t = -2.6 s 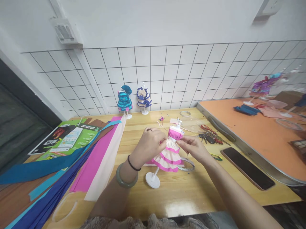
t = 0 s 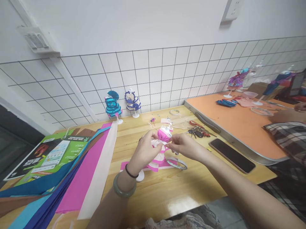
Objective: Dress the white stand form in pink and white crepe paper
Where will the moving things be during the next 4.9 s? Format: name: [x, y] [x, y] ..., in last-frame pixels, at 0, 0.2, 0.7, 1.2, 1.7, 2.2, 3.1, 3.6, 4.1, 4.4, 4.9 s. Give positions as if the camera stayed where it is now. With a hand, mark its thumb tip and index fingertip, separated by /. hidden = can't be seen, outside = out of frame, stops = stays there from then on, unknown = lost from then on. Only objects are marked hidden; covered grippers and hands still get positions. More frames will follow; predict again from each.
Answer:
white stand form with pink and white paper dress: [162, 146] [160, 148] [155, 150] [154, 150] [153, 150] [154, 149] [154, 150] [155, 149] [154, 150] [154, 150] [153, 153]
roll of white tape: [176, 163] [175, 166] [174, 165] [173, 159] [171, 161] [172, 166] [169, 165] stops
left hand: [160, 144]/[159, 140] [159, 144]/[158, 139] [156, 143]/[155, 138] [155, 142]/[153, 138] [154, 141]/[152, 137] [155, 141]/[153, 136] [159, 142]/[156, 136] [158, 141]/[156, 134] [157, 141]/[156, 136] stops
right hand: [166, 145]/[170, 149] [165, 145]/[170, 150] [163, 145]/[162, 142] [164, 142]/[167, 146] [163, 141]/[164, 141] [162, 138]/[162, 140] [161, 141]/[163, 147] [165, 142]/[165, 148] [162, 143]/[162, 148] [162, 142]/[164, 145] [159, 143]/[164, 145]

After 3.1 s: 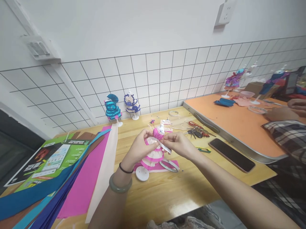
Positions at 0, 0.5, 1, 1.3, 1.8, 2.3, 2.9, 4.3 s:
white stand form with pink and white paper dress: [153, 151] [154, 150] [154, 151] [154, 152] [152, 154] [149, 156] [148, 158] [140, 151]
roll of white tape: [169, 165] [169, 165] [169, 165] [171, 164] [170, 165] [169, 165] [170, 169] [158, 164]
left hand: [158, 143]/[155, 137] [157, 142]/[155, 135] [156, 142]/[155, 137] [158, 144]/[156, 138] [162, 144]/[155, 139] [157, 144]/[153, 139] [157, 146]/[154, 140] [146, 141]/[143, 136]
right hand: [160, 142]/[162, 148] [164, 143]/[164, 149] [161, 144]/[161, 148] [161, 143]/[164, 146] [158, 144]/[163, 146] [161, 145]/[159, 140] [164, 148]/[159, 141] [157, 146]/[157, 146]

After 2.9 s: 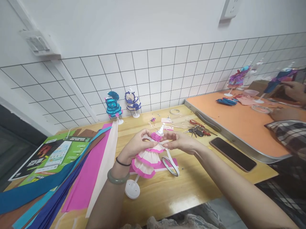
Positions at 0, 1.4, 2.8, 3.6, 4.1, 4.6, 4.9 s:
white stand form with pink and white paper dress: [148, 156] [140, 149] [144, 143] [142, 144] [144, 146] [147, 150] [147, 152]
roll of white tape: [170, 167] [159, 162] [160, 178] [162, 163] [171, 155] [171, 156] [169, 159]
left hand: [158, 144]/[154, 138] [147, 139]/[143, 134] [149, 140]/[145, 130] [145, 138]/[144, 128] [148, 141]/[146, 131] [150, 143]/[146, 131] [151, 143]/[149, 131]
right hand: [164, 147]/[159, 139] [158, 144]/[158, 144] [148, 146]/[153, 151] [152, 146]/[157, 146] [156, 140]/[156, 143] stops

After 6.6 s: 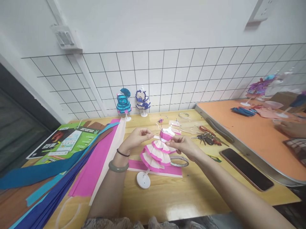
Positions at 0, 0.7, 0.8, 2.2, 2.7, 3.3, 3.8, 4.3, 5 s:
roll of white tape: [179, 162] [179, 162] [179, 163] [177, 165] [175, 165] [174, 166] [175, 170] [176, 170] [177, 166]
right hand: [165, 144]/[170, 146] [165, 141]/[169, 145] [164, 142]/[170, 146] [165, 147]/[166, 145] [163, 146]/[165, 146] [162, 148]/[162, 144] [165, 147]/[161, 143] [167, 147]/[164, 147] [168, 144]/[168, 146]

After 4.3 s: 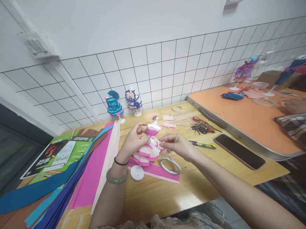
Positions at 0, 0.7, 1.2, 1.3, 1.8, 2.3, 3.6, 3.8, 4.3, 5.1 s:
white stand form with pink and white paper dress: [148, 148] [149, 153] [150, 157] [151, 159] [150, 161] [149, 164] [151, 146] [150, 142] [148, 138] [146, 138]
roll of white tape: [170, 166] [171, 162] [171, 161] [172, 161] [172, 163] [170, 167] [168, 161] [164, 155] [160, 151] [160, 154]
left hand: [149, 137]/[147, 125] [153, 141]/[151, 128] [152, 143]/[153, 131] [152, 143]/[154, 131] [152, 146]/[156, 132] [152, 150]/[156, 127] [140, 134]/[143, 125] [145, 133]/[145, 124] [142, 136]/[145, 140] [136, 126]/[141, 132]
right hand: [159, 145]/[157, 145] [159, 141]/[161, 143] [159, 141]/[159, 143] [159, 142]/[159, 143] [161, 146]/[161, 147] [162, 152]/[158, 146] [156, 139]/[155, 130] [152, 136]/[152, 128] [151, 129]/[151, 124] [150, 131]/[147, 125]

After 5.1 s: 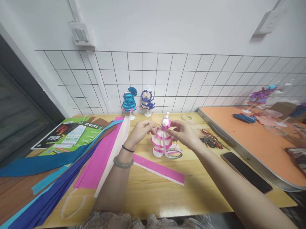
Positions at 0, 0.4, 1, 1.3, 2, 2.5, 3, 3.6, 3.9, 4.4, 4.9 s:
white stand form with pink and white paper dress: [163, 136] [162, 137] [163, 137] [162, 140] [154, 140] [148, 142] [145, 144] [144, 146] [142, 146] [139, 143] [140, 137]
roll of white tape: [174, 154] [173, 155] [172, 156] [172, 156] [173, 162] [165, 160] [165, 159] [165, 159] [165, 160] [169, 161] [169, 161]
yellow and black thread snips: [213, 158] [213, 158] [213, 158] [213, 158] [213, 158] [213, 158] [213, 158] [213, 158] [213, 158] [209, 156] [205, 154]
left hand: [156, 123]/[157, 129] [161, 131]/[163, 123] [166, 132]/[167, 118] [166, 133]/[166, 118] [161, 135]/[165, 120] [157, 137]/[164, 125] [153, 138]/[158, 134] [155, 139]/[160, 135] [154, 138]/[159, 134] [157, 139]/[156, 135] [159, 134]/[158, 132]
right hand: [167, 131]/[164, 125] [168, 131]/[165, 125] [168, 133]/[163, 124] [169, 135]/[162, 124] [169, 135]/[170, 121] [172, 135]/[172, 131] [155, 145]/[156, 149] [158, 149]/[160, 153] [158, 151]/[157, 154] [198, 151]/[195, 148] [213, 160]/[207, 159]

